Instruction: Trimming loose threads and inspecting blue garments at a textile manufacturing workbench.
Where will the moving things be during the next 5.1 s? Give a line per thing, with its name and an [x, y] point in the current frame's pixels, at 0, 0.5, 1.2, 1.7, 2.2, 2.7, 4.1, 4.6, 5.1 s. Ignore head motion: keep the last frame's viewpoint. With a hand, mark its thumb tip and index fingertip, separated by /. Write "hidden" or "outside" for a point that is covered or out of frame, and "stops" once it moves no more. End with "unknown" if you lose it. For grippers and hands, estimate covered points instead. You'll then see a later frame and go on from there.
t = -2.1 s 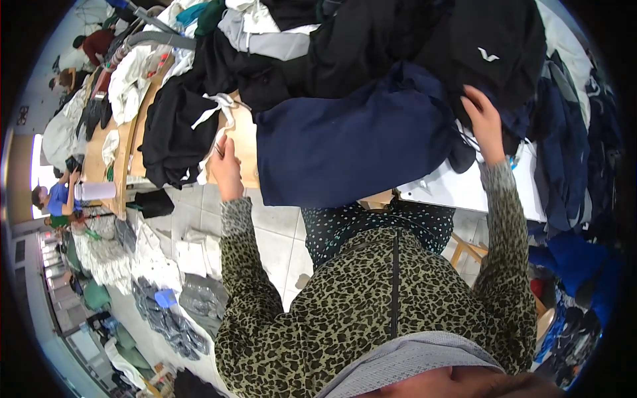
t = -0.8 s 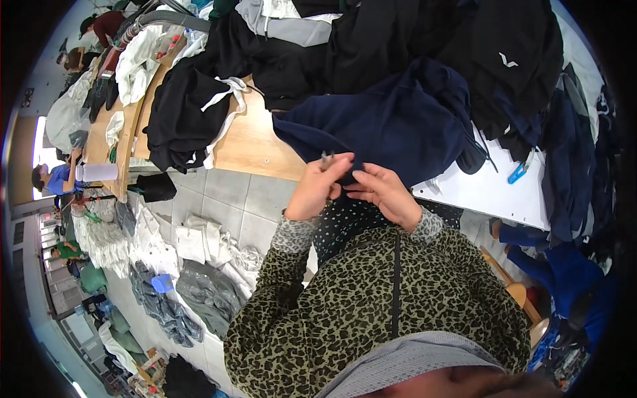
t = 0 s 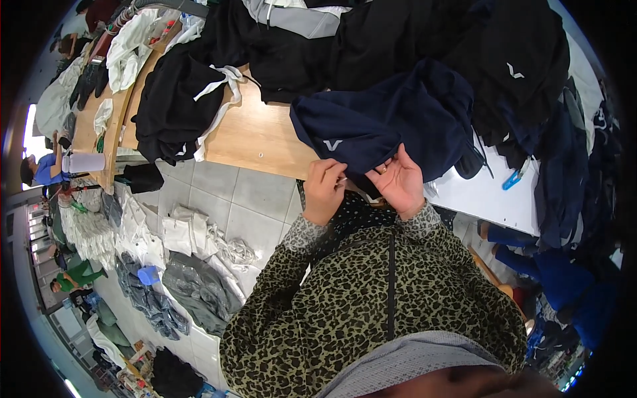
navy blue hoodie: [388, 123] [386, 123] [377, 131] [379, 126] [372, 131] [368, 133] [362, 130] [387, 138] [371, 146]
small metal thread snips: [339, 182] hidden hidden hidden [269, 145] [283, 132] [366, 145] [343, 132] [319, 141]
left hand: [342, 174]/[345, 166] [336, 174]/[340, 167] [308, 178]/[301, 168] [277, 144]/[278, 147] [283, 133]/[283, 137] [302, 129]/[297, 135] [374, 153]/[361, 136] [340, 137]/[345, 123] [316, 168]/[319, 156]
right hand: [405, 144]/[384, 136] [412, 143]/[393, 137] [456, 158]/[457, 146] [452, 132]/[446, 126] [447, 130]/[438, 128] [445, 126]/[439, 127] [436, 106]/[451, 99] [483, 153]/[493, 151] [462, 181]/[466, 170]

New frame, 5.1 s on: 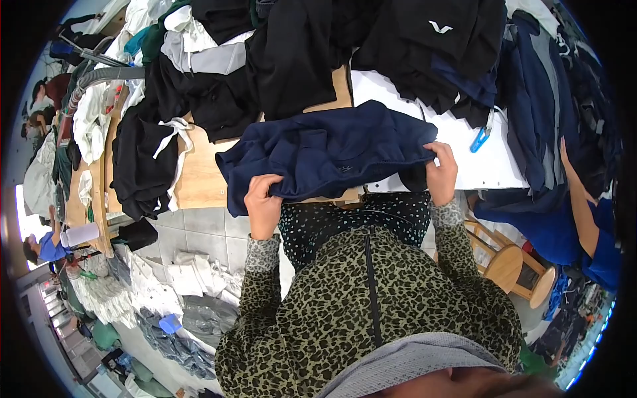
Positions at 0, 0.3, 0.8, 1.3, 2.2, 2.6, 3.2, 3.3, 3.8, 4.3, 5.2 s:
small metal thread snips: [271, 165] [259, 174] [282, 157] [311, 152] [266, 199] [265, 199] [296, 185] [297, 181] [302, 209] [301, 201] [341, 177]
left hand: [279, 190]/[278, 178] [278, 177]/[279, 160] [300, 162]/[284, 148] [304, 155]/[307, 142] [257, 192]/[258, 180] [257, 193]/[258, 180] [290, 186]/[290, 178] [293, 184]/[293, 176] [300, 193]/[302, 182] [299, 183]/[302, 176] [369, 185]/[365, 147]
right hand: [431, 158]/[431, 146] [439, 139]/[427, 134] [413, 152]/[415, 138] [432, 169]/[430, 141] [446, 151]/[454, 128] [445, 149]/[453, 127] [398, 169]/[400, 138] [376, 195]/[380, 175] [396, 150]/[378, 157] [406, 150]/[390, 152] [375, 169]/[372, 151]

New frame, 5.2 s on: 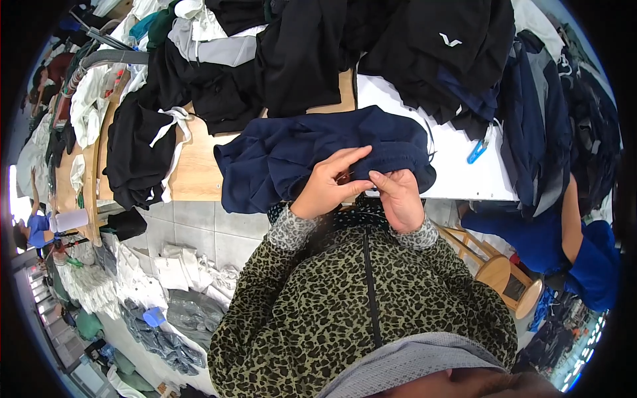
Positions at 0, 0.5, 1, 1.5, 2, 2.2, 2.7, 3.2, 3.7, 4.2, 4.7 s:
small metal thread snips: [341, 177] [342, 170] [343, 162] [345, 166] [342, 167] [344, 166] [354, 176] [339, 166] [323, 155] [360, 178] [343, 173]
left hand: [368, 186]/[367, 149] [360, 179]/[362, 163] [356, 177]/[352, 165] [361, 182]/[357, 174] [358, 182]/[357, 178] [359, 183]/[358, 180] [357, 173]/[356, 167] [354, 169]/[351, 173] [346, 159]/[343, 170] [360, 169]/[358, 166] [357, 174]/[353, 166]
right hand: [375, 171]/[373, 154] [389, 170]/[398, 156] [367, 176]/[358, 157] [369, 182]/[362, 168] [369, 178]/[367, 170] [368, 178]/[366, 170] [366, 178]/[365, 169] [362, 180]/[363, 172] [368, 178]/[367, 170] [372, 176]/[371, 165] [375, 173]/[374, 163]

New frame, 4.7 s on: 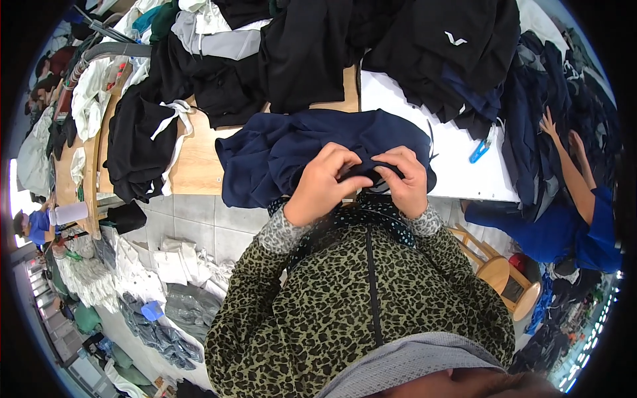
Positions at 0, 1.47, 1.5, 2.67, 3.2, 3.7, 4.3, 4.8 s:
small metal thread snips: [345, 169] [346, 180] [347, 180] [344, 173] [356, 172] [367, 171] [348, 150] [345, 164]
left hand: [360, 170]/[356, 162] [353, 178]/[363, 170] [354, 180]/[364, 171] [358, 171]/[360, 161] [361, 160]/[358, 155] [363, 161]/[361, 159] [365, 156]/[362, 163] [352, 179]/[345, 139]
right hand: [378, 170]/[377, 159] [379, 174]/[375, 144] [383, 172]/[372, 142] [372, 170]/[371, 165] [368, 171]/[367, 166] [369, 171]/[368, 168] [368, 174]/[368, 171] [373, 162]/[375, 157]

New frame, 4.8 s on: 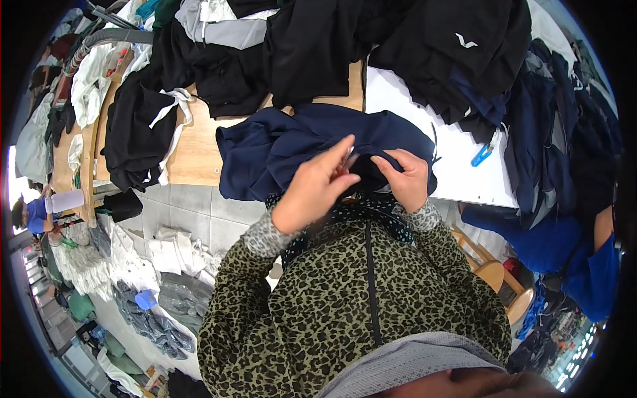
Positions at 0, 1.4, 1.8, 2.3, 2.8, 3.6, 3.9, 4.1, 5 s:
small metal thread snips: [347, 160] [351, 158] [344, 149] [346, 148] [347, 158] [338, 167] [341, 166] [343, 167] [359, 176]
left hand: [353, 176]/[349, 135] [366, 177]/[368, 149] [356, 168]/[356, 155] [355, 166]/[357, 155] [366, 182]/[358, 156] [358, 183]/[354, 171] [361, 179]/[359, 165] [365, 176]/[362, 163] [366, 175]/[366, 167]
right hand: [375, 160]/[378, 154] [385, 171]/[386, 146] [370, 195]/[372, 158] [370, 187]/[373, 155] [371, 185]/[376, 159] [375, 181]/[373, 161] [374, 175]/[376, 164] [375, 176]/[378, 164] [375, 178]/[384, 168]

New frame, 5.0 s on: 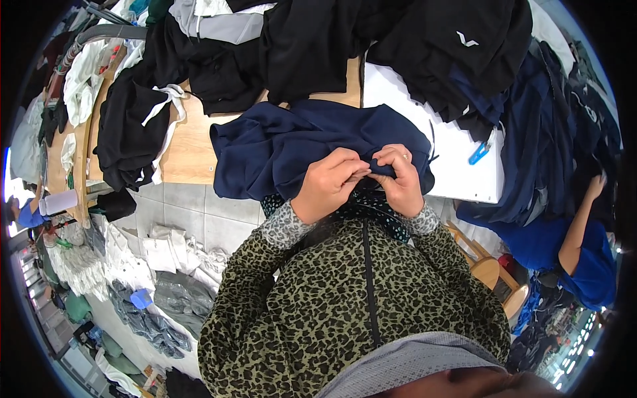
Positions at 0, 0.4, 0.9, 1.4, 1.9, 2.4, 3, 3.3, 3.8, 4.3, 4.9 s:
small metal thread snips: [356, 174] [343, 167] [349, 148] [361, 165] [361, 169] [363, 168] [359, 168] [347, 163] [343, 164] [340, 160] [347, 162]
left hand: [363, 173]/[363, 165] [361, 166]/[364, 159] [364, 159]/[362, 153] [364, 181]/[358, 161] [362, 182]/[356, 162] [363, 180]/[358, 159] [380, 184]/[378, 151] [368, 175]/[368, 155] [367, 174]/[365, 166] [365, 173]/[362, 162] [368, 175]/[368, 169]
right hand: [372, 176]/[381, 165] [373, 176]/[378, 163] [373, 174]/[373, 163] [379, 171]/[376, 167] [376, 174]/[374, 169] [378, 176]/[377, 169] [384, 173]/[383, 157] [384, 171]/[385, 151] [378, 170]/[383, 161] [377, 172]/[383, 160] [374, 173]/[377, 162]

